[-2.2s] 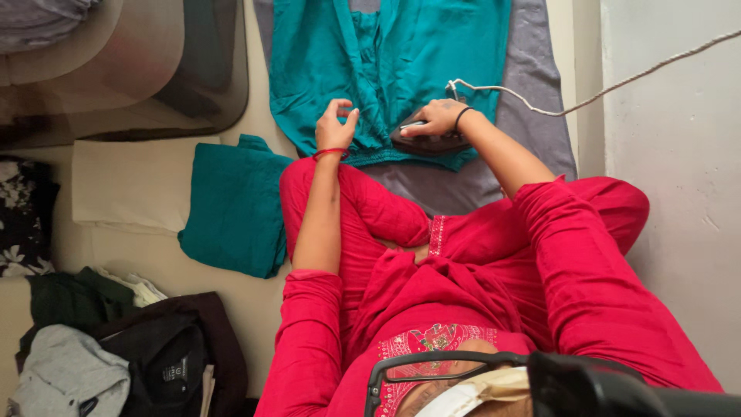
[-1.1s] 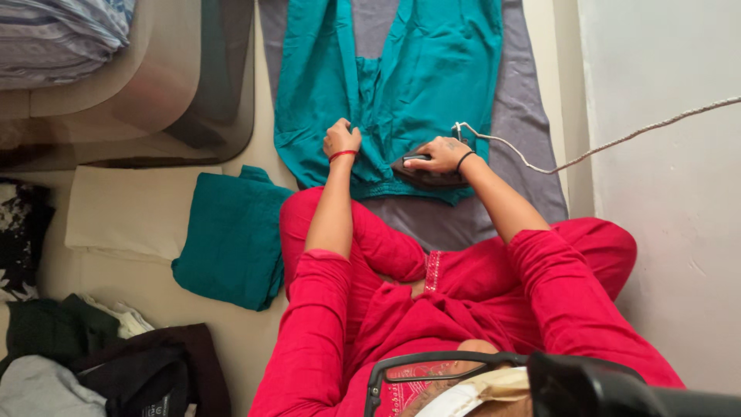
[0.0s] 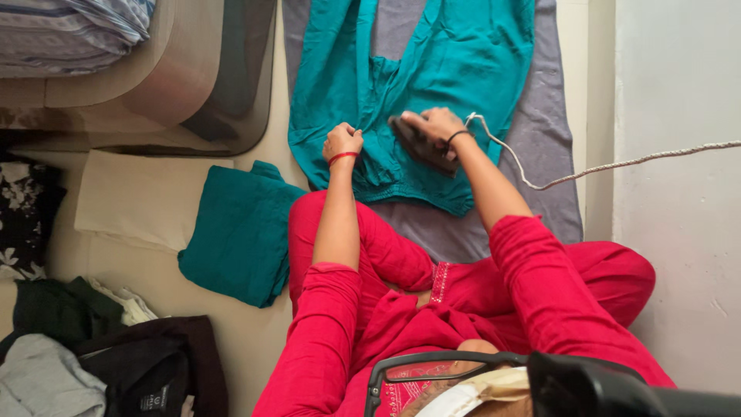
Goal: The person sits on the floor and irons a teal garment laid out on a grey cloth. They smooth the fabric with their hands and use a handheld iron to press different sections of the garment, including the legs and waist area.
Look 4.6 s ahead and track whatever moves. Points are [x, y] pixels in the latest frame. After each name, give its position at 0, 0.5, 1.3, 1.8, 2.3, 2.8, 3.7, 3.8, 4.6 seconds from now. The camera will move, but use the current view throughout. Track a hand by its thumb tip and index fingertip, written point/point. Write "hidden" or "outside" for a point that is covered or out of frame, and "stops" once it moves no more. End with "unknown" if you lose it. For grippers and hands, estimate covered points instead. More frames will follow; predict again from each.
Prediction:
black corded iron: [424, 144] [414, 157] [424, 158] [411, 124] [414, 107] [420, 166] [403, 113] [405, 127] [447, 189]
left hand: [360, 131]/[353, 133] [361, 133]/[355, 135] [385, 70]/[387, 51] [359, 65]/[360, 47] [367, 124]/[367, 114] [354, 118]/[345, 97] [341, 121]/[330, 99] [343, 120]/[330, 98] [386, 153]/[363, 162]
right hand: [404, 115]/[420, 128] [392, 131]/[407, 139] [400, 138]/[409, 141] [387, 98]/[405, 108] [396, 69]/[412, 89] [397, 140]/[409, 148] [393, 67]/[401, 95] [389, 87]/[401, 110] [421, 174]/[434, 178]

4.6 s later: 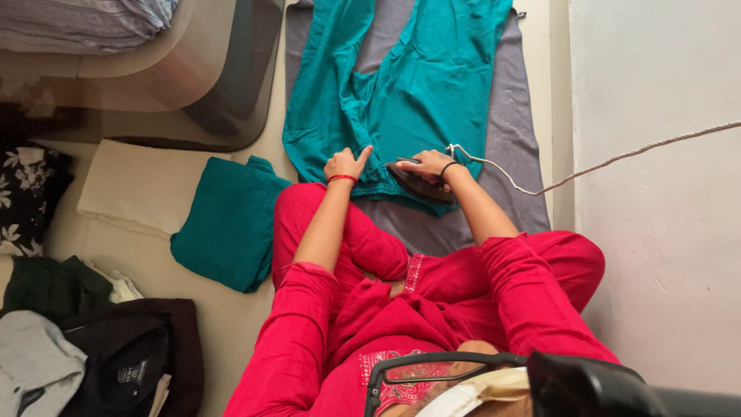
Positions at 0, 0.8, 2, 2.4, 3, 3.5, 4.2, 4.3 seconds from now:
black corded iron: [423, 181] [406, 172] [430, 181] [396, 166] [439, 148] [453, 171] [476, 99] [476, 92]
left hand: [370, 149]/[350, 159] [358, 163]/[348, 161] [352, 166]/[350, 162] [350, 165]/[347, 162] [352, 157]/[344, 153] [402, 154]/[401, 145] [403, 182]/[403, 136] [404, 168]/[401, 134]
right hand: [399, 165]/[412, 172] [382, 165]/[391, 161] [409, 179]/[418, 176] [373, 158]/[387, 157] [433, 112]/[449, 129] [453, 148]/[466, 147] [481, 69]/[487, 75] [481, 63]/[488, 70]

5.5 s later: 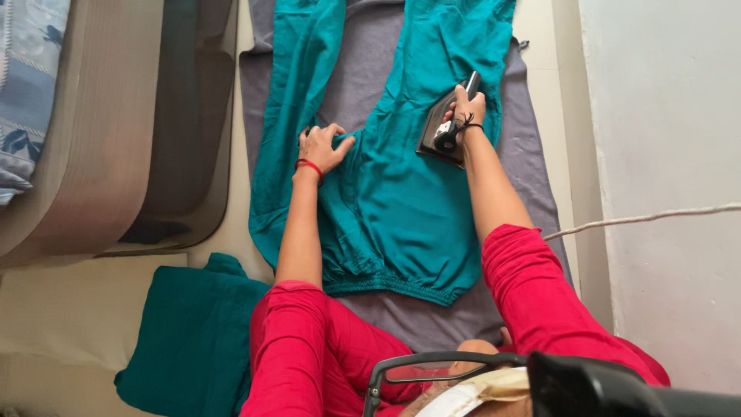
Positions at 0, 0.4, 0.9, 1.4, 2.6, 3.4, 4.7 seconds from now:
black corded iron: [449, 123] [415, 166] [391, 143] [389, 142] [364, 127] [398, 204] [424, 253]
left hand: [347, 140]/[340, 135] [336, 133]/[332, 134] [334, 127]/[324, 135] [325, 145]/[325, 138] [336, 197]/[323, 171] [355, 225]/[350, 196] [371, 260]/[374, 256]
right hand: [458, 87]/[462, 95] [424, 131]/[428, 140] [394, 107]/[399, 117] [387, 107]/[393, 114] [359, 96]/[369, 98] [383, 190]/[389, 187] [423, 255]/[415, 241]

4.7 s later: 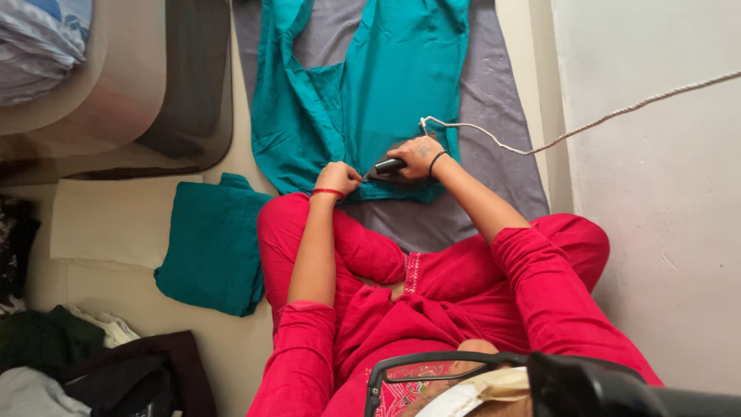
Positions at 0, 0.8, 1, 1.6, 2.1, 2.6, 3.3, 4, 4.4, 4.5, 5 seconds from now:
black corded iron: [402, 169] [379, 132] [386, 143] [402, 149] [382, 146] [366, 112] [403, 100] [446, 150] [443, 111] [444, 92] [457, 31]
left hand: [356, 182]/[358, 178] [342, 161]/[334, 142] [341, 151]/[330, 123] [330, 145]/[324, 130] [326, 142]/[324, 131] [331, 140]/[328, 130] [359, 136]/[359, 134] [391, 160]/[390, 156] [399, 150]/[392, 123] stops
right hand: [401, 171]/[394, 160] [376, 130]/[373, 119] [386, 142]/[377, 132] [394, 140]/[398, 128] [375, 117]/[378, 127] [362, 79]/[364, 90] [398, 59]/[404, 72] [449, 114]/[453, 125] [445, 75]/[449, 86] [448, 56]/[451, 68] outside/[468, 4]

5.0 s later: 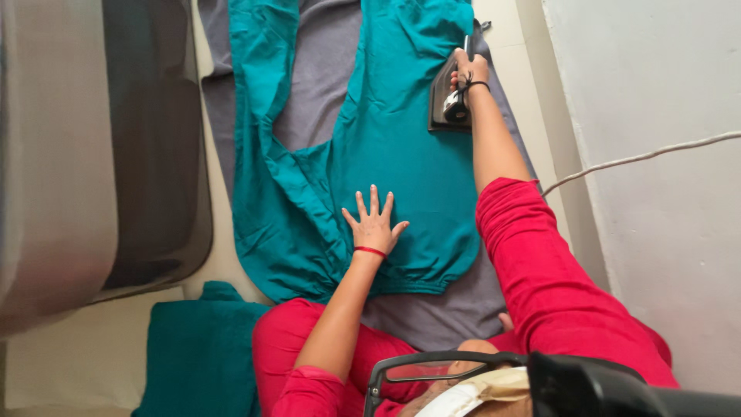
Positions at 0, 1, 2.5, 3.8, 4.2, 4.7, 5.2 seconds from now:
black corded iron: [453, 91] [431, 108] [394, 97] [370, 127] [386, 96] [374, 167] [373, 129]
left hand: [407, 225]/[389, 192] [396, 215]/[383, 186] [318, 161]/[312, 157] [343, 179]/[342, 168] [343, 176]/[340, 164] [322, 175]/[316, 163] [332, 172]/[328, 160]
right hand: [457, 51]/[461, 63] [435, 64]/[438, 77] [400, 47]/[401, 65] [362, 87]/[370, 100] [378, 55]/[382, 70] [351, 144]/[363, 152] [355, 113]/[365, 108]

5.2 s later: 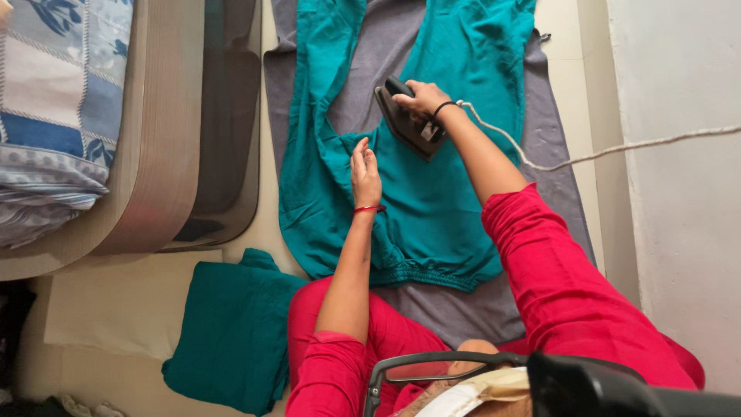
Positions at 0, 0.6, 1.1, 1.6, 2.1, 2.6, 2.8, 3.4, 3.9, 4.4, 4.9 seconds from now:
black corded iron: [410, 117] [444, 149] [418, 107] [444, 85] [495, 101] [492, 149] [493, 165] [478, 238] [484, 162] [464, 134] [433, 219]
left hand: [369, 151]/[366, 140] [380, 153]/[378, 142] [394, 163]/[392, 154] [401, 178]/[393, 160] [398, 177]/[390, 160] [459, 224]/[455, 217] [480, 284]/[480, 265] [417, 228]/[414, 220] [379, 191]/[377, 186] [370, 186]/[370, 177] [361, 208]/[359, 198]
right hand: [395, 99]/[405, 97] [442, 140]/[444, 125] [421, 97]/[419, 87] [449, 71]/[452, 59] [499, 87]/[511, 77] [497, 138]/[508, 125] [495, 156]/[505, 144] [477, 234]/[469, 218] [485, 150]/[492, 138] [461, 123]/[466, 111] [428, 214]/[428, 204]

